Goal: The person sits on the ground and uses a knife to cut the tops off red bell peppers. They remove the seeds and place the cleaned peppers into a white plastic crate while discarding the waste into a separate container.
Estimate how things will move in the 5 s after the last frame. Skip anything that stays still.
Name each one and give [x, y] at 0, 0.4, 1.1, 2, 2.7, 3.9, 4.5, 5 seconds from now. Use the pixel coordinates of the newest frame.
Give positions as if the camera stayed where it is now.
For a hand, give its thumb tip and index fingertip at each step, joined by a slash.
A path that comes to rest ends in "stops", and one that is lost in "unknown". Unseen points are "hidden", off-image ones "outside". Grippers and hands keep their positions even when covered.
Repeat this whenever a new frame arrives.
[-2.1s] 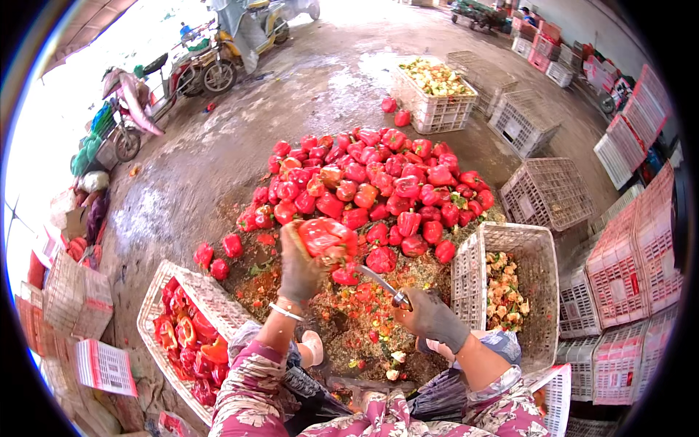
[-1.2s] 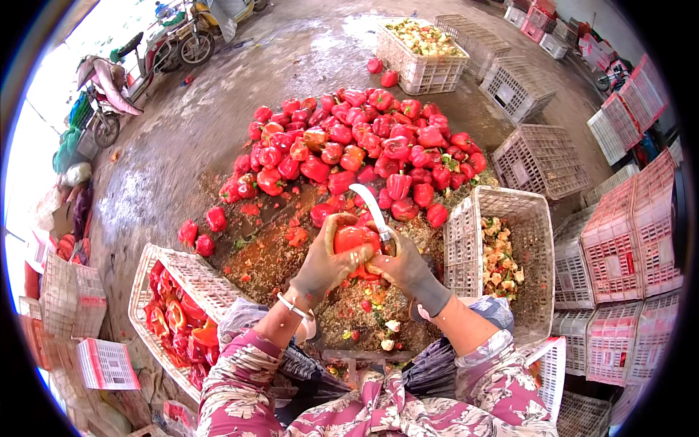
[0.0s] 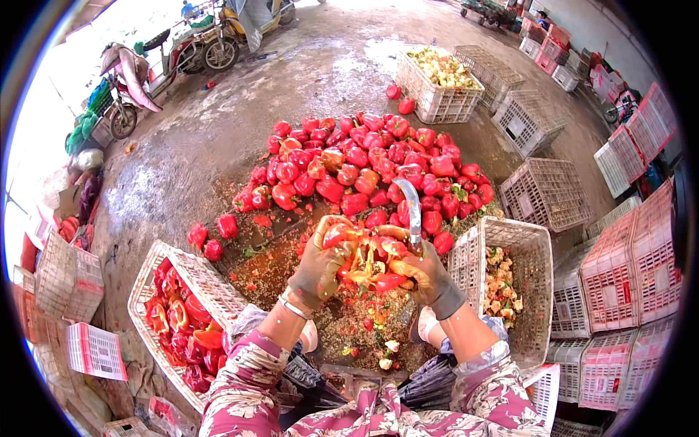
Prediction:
curved knife: [414, 216] [429, 203] [433, 206] [390, 225] [374, 232] [432, 205] [496, 211] [535, 215]
red bell pepper: [366, 253] [366, 246] [385, 224] [370, 243] [366, 260] [371, 256] [157, 330] [180, 309]
left hand: [354, 247]/[348, 226] [334, 220]/[335, 207] [167, 262]/[155, 262] [347, 223]/[375, 216] [369, 253]/[374, 241] [354, 225]/[356, 222] [159, 322]/[145, 319] [185, 309]/[177, 299]
right hand: [393, 258]/[382, 234] [399, 245]/[394, 217] [403, 223]/[399, 223] [387, 261]/[394, 233] [365, 281]/[366, 261] [404, 235]/[398, 230] [486, 249]/[484, 243] [513, 239]/[512, 237]

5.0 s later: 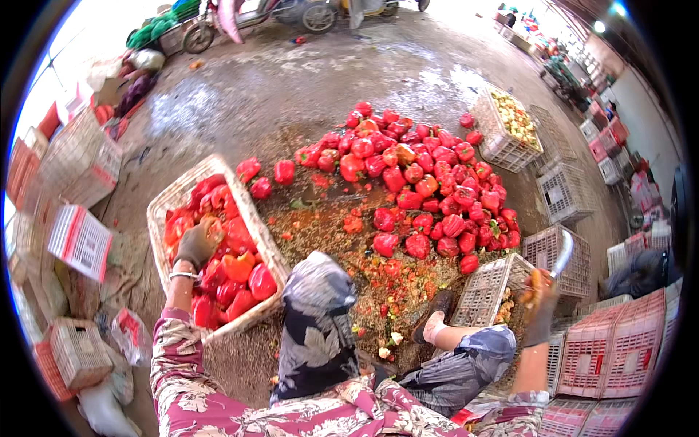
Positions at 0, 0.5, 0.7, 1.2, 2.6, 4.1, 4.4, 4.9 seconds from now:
curved knife: [560, 260] [478, 230] [464, 234] [472, 235] [489, 233] [490, 429] [488, 435] [469, 433]
large red bell pepper with a dark green end: [352, 167] [352, 167] [352, 167] [357, 194] [503, 214] outside outside outside
left hand: [220, 233]/[213, 220] [354, 184]/[345, 168] [327, 181]/[320, 162] [339, 204]/[327, 191] [469, 253]/[460, 198] [484, 434]/[510, 421] [485, 436]/[510, 426] outside/[503, 430]
right hand: [540, 272]/[537, 271] [458, 247]/[456, 247] [450, 248]/[449, 250] [460, 243]/[453, 247] [459, 260]/[478, 235] outside outside outside

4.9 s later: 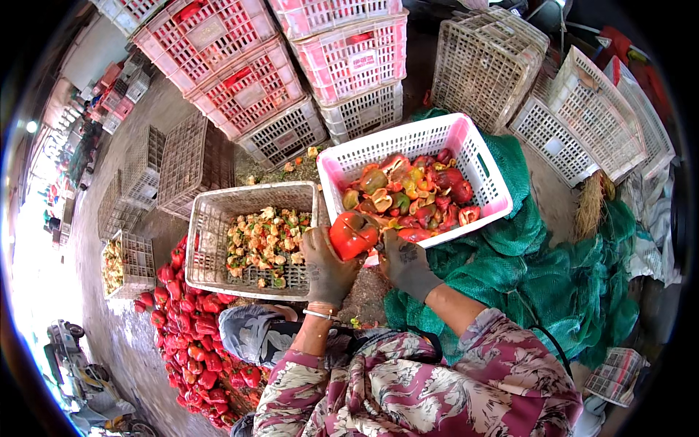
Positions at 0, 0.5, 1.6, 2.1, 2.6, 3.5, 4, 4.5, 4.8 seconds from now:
curved knife: [365, 240] [386, 231] [190, 387] [172, 395] [168, 388] [170, 372] [165, 362] [156, 371] [153, 394]
large red bell pepper with a dark green end: [353, 235] [358, 230] [162, 412] [187, 410] [187, 410] [192, 405] [194, 402] [189, 402] [183, 406]
left hand: [364, 252]/[329, 229] [371, 246]/[338, 226] [162, 414]/[161, 415] [191, 409]/[187, 413] [189, 412]/[187, 416] [187, 419]/[191, 411] [192, 429]/[188, 411] [184, 419]/[190, 416] outside
right hand: [379, 257]/[385, 246] [403, 241]/[409, 232] [206, 390]/[200, 384] [196, 408]/[173, 392] [195, 406]/[172, 391] [195, 389]/[183, 381] [192, 381]/[187, 375] [182, 379]/[178, 377] [183, 403]/[173, 398]

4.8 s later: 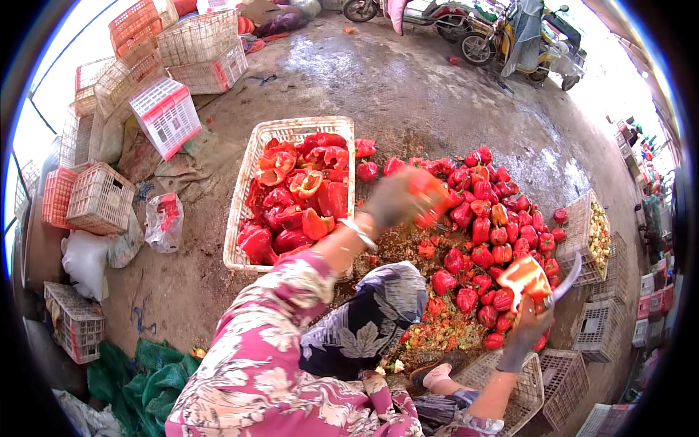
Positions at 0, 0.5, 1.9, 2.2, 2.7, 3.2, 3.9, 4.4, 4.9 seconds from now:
curved knife: [565, 284] [433, 204] [497, 322] [514, 330] [553, 416] [541, 348] [515, 292] [497, 275] [513, 299]
large red bell pepper with a dark green end: [525, 280] [349, 175] [478, 330] [490, 333] [419, 211] hidden hidden hidden hidden
small red bell pepper with a green stem: [368, 172] [368, 172] [368, 172] [368, 172] [368, 172] [368, 172] [364, 179] [469, 218] [521, 279]
left hand: [440, 198]/[431, 185] [310, 150]/[368, 159] [492, 306]/[499, 314] [502, 303]/[508, 320] [422, 178]/[435, 208] [367, 173]/[364, 157] [365, 185]/[357, 175] [463, 229]/[466, 213] [512, 289]/[522, 270]
right hand: [527, 295]/[538, 284] [401, 241]/[431, 207] [464, 344]/[481, 332] [474, 351]/[484, 342] [523, 423]/[540, 415] [523, 358]/[526, 357] [499, 298]/[498, 301] [479, 292]/[478, 290] [493, 315]/[505, 312]

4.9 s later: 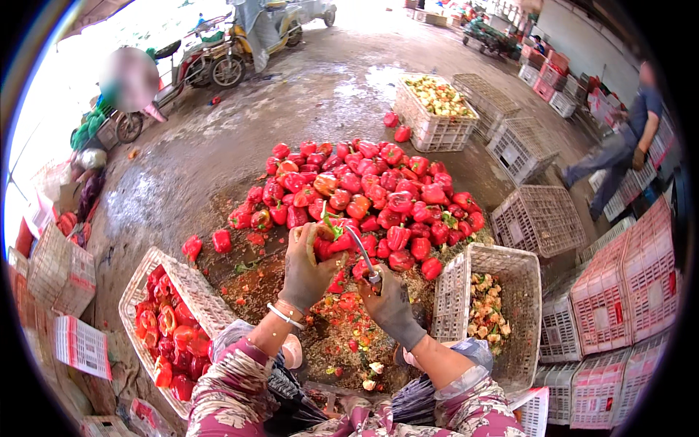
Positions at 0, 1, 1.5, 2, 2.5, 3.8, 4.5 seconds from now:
curved knife: [364, 255] [392, 248] [422, 224] [369, 280] [462, 224] [349, 261] [349, 268]
small red bell pepper with a green stem: [335, 243] [365, 281] [370, 269] [336, 259] [315, 247] [353, 287] [353, 286]
left hand: [342, 256]/[326, 237] [365, 286]/[362, 264] [355, 269]/[352, 253] [338, 249]/[330, 244] [302, 235]/[300, 238] [359, 286]/[358, 276] [359, 288]/[360, 280]
right hand: [360, 285]/[369, 271] [381, 288]/[383, 265] [392, 271]/[393, 255] [360, 280]/[368, 258] [426, 221]/[429, 230] [373, 295]/[371, 279] [368, 297]/[367, 272]

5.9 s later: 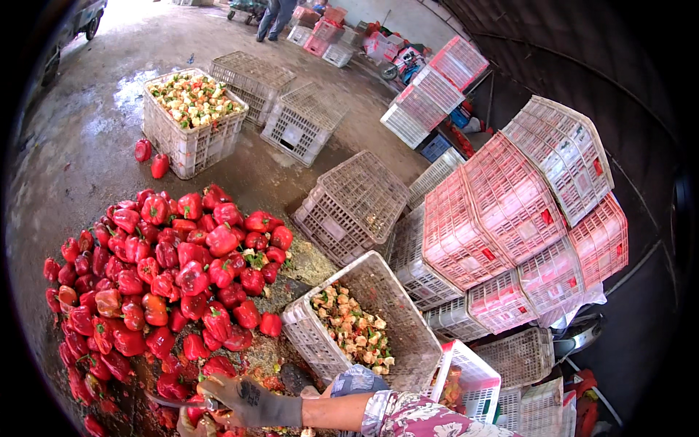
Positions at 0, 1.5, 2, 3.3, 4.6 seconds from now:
curved knife: [186, 404] outside [431, 289] [245, 389] [241, 401]
small red bell pepper with a green stem: [202, 413] outside hidden hidden hidden
red bell pepper with a yellow-green patch: [94, 385] [94, 385] [94, 385] [94, 385] outside
right hand: [219, 414]/[201, 382] outside [413, 305]/[414, 295] [269, 415]/[264, 409] outside/[243, 412]

